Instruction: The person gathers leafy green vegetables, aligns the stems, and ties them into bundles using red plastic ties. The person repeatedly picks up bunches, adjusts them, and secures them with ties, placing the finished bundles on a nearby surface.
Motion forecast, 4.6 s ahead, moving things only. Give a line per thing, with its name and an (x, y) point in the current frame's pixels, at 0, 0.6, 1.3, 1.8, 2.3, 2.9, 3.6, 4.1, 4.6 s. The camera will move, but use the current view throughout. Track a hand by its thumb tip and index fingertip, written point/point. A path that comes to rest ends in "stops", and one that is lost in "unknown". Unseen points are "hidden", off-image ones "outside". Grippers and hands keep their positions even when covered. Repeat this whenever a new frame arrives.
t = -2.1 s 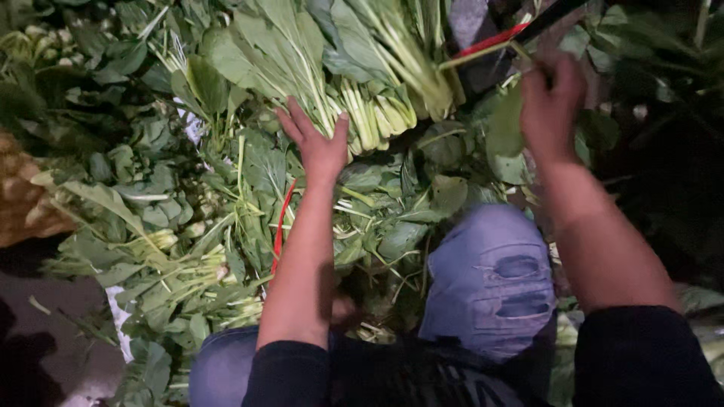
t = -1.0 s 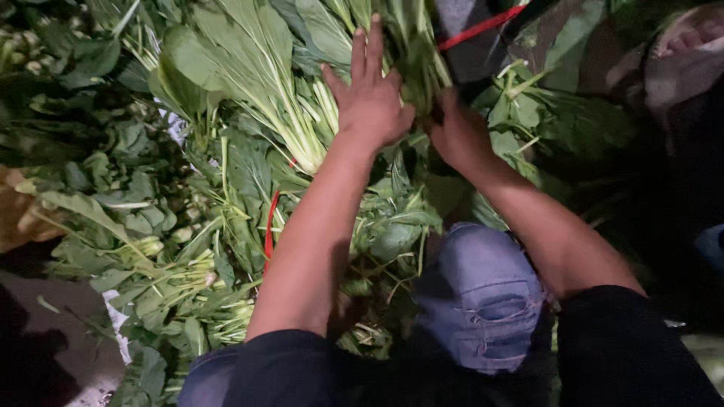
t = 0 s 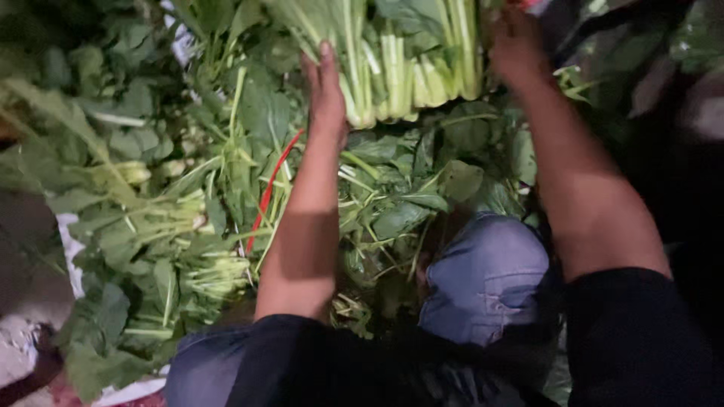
bunch of leafy greens: hidden (180, 306) (180, 306) (180, 306) (180, 306) (202, 311) (189, 299) (190, 287) (219, 238)
small wilted green stalk: hidden hidden hidden (212, 333) outside outside stops
left hand: (324, 31)/(305, 35) (246, 240)/(244, 227) (230, 292)/(224, 286) (212, 347)/(194, 355) outside (207, 346)/(222, 334) (192, 325)/(206, 303) (207, 299)/(224, 293) (223, 276)/(241, 255)
right hand: outside (479, 77)/(481, 68) (238, 276)/(229, 256) (251, 319)/(225, 303) (254, 336)/(259, 324) (225, 335)/(242, 319) (195, 296)/(217, 297) (199, 316)/(204, 299) (245, 253)/(254, 246)

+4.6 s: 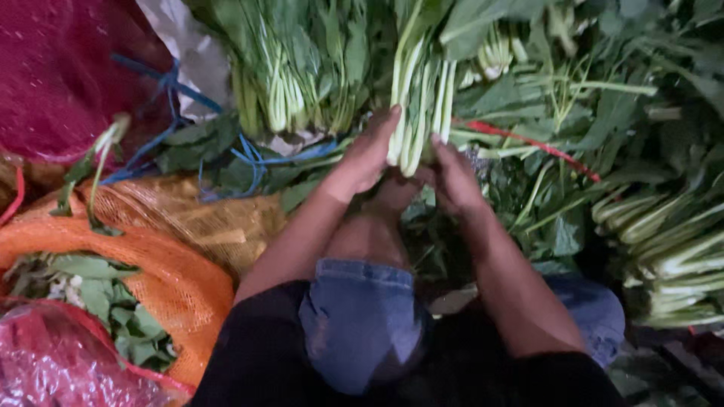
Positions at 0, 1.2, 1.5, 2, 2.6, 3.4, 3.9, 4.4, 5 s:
bunch of leafy greens: (424, 79) (496, 78) (499, 76) (537, 63) outside (455, 63) (458, 70) (466, 62) (462, 72)
single leaf with long stem: hidden hidden hidden hidden hidden (543, 45) (566, 105) (619, 126) (567, 117)
left hand: (394, 110)/(405, 112) (454, 137)/(444, 106) (464, 129)/(455, 102) (382, 186)/(384, 158) (471, 187)/(503, 131) (437, 113)/(456, 120) (443, 108)/(464, 110) (446, 109)/(469, 112) (434, 109)/(463, 110)
right hand: (434, 135)/(420, 127) (550, 110)/(515, 95) (563, 102)/(524, 85) (609, 88)/(579, 82) outside (507, 130)/(492, 118) (500, 139)/(505, 139) (501, 174)/(517, 178) (492, 135)/(489, 144)

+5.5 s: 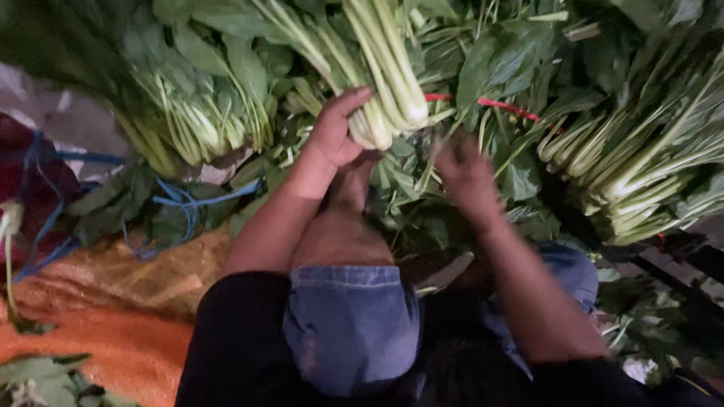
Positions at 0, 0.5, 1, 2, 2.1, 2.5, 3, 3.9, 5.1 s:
bunch of leafy greens: (362, 57) (268, 45) (598, 73) (591, 140) (595, 138) (584, 148) (623, 147) (614, 158) (599, 148)
loose green leaf: hidden hidden hidden hidden hidden hidden (683, 133) (475, 256) (467, 240)
left hand: (363, 91)/(384, 88) (321, 183)/(327, 147) (636, 281)/(616, 205) (640, 165)/(630, 139) (640, 166)/(625, 144) (626, 167)/(629, 137) (644, 179)/(664, 138) (643, 162)/(637, 134) (629, 167)/(682, 158)
right hand: (434, 164)/(441, 142) (366, 214)/(405, 112) (719, 343)/outside (678, 196)/(708, 196) (678, 197)/(708, 195) (669, 206)/(686, 200) (698, 199)/outside (495, 306)/(497, 287) (424, 278)/(421, 270)

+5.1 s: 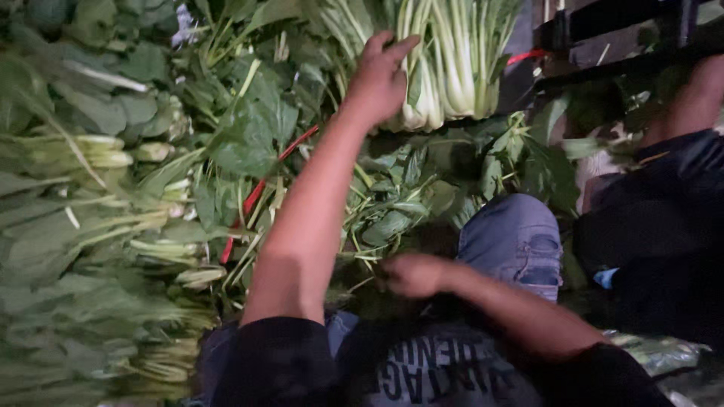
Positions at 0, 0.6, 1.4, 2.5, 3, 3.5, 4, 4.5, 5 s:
large bunch of leafy greens: (102, 350) (102, 350) (102, 350) (86, 403) (85, 403) (82, 405) outside outside (83, 256)
left hand: (402, 68)/(416, 26) (264, 269)/(263, 258) (185, 380)/(177, 383) (162, 364)/(177, 344) (170, 359)/(172, 339) (161, 349)/(170, 324) (171, 397)/(162, 366) (92, 339)/(45, 350) (162, 256)/(157, 250)
right hand: (386, 285)/(384, 278) (386, 243)/(375, 233) (222, 341)/(220, 328) (182, 325)/(206, 327) (191, 322)/(208, 322) (145, 327)/(139, 304) (162, 397)/(125, 358) (103, 292)/(93, 245) (181, 191)/(190, 176)

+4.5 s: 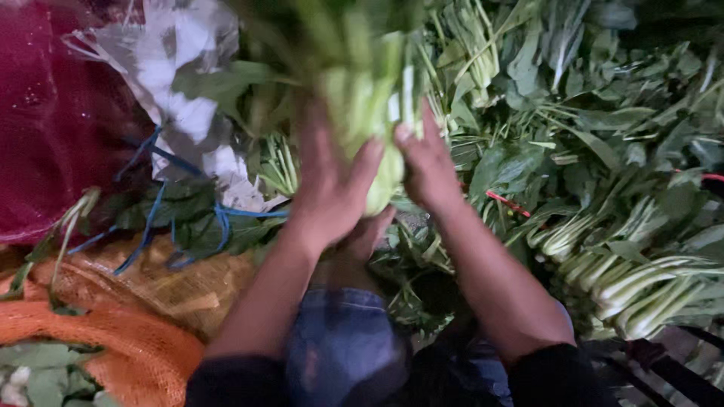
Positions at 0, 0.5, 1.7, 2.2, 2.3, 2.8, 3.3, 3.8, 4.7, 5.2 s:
large bunch of leafy greens: (356, 85) (402, 92) (407, 92) (405, 107) (399, 116) (399, 113) (403, 118) (402, 118) (420, 116) (420, 116)
leafy green plant with pale stems: hidden (439, 110) (663, 97) (497, 218) stops
leafy green plant with pale stems: hidden hidden hidden hidden hidden (481, 100) (528, 183) stops
leafy green plant with pale stems: hidden hidden hidden hidden hidden hidden hidden (442, 101) (334, 100) (276, 119)
left hand: (371, 144)/(322, 94) (363, 133)/(352, 121) (373, 147)/(355, 122) (369, 151)/(354, 124) (372, 153)/(353, 126) (380, 153)/(355, 122) (376, 153)/(357, 126) (376, 152)/(355, 126) (345, 148)/(356, 127) (345, 154)/(335, 119)
right hand: (396, 129)/(407, 94) (456, 142)/(445, 134) (629, 206)/(586, 163) (470, 260)/(483, 249) (442, 245)/(466, 226) (497, 159)/(503, 135) (461, 238)/(494, 217) (472, 158)/(483, 132) (367, 187)/(381, 162) (483, 205)/(484, 193)

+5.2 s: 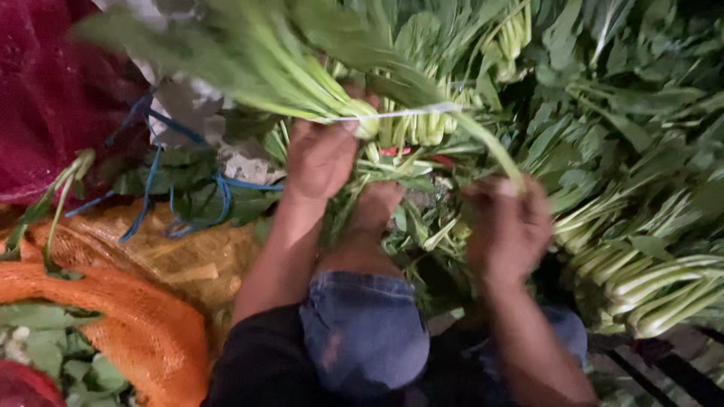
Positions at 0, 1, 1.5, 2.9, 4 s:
leafy green plant with pale stems: (277, 79) (218, 104) (258, 86) (342, 98) (264, 87)
leafy green plant with pale stems: hidden hidden hidden (465, 73) (472, 58)
left hand: (352, 122)/(343, 82) (277, 123)/(276, 87) (306, 104)/(314, 70) (369, 129)/(392, 110) (322, 139)/(312, 88)
right hand: (500, 187)/(503, 174) (419, 134)/(435, 130) (437, 102)/(446, 105) (398, 169)/(405, 157) (486, 121)/(498, 99)

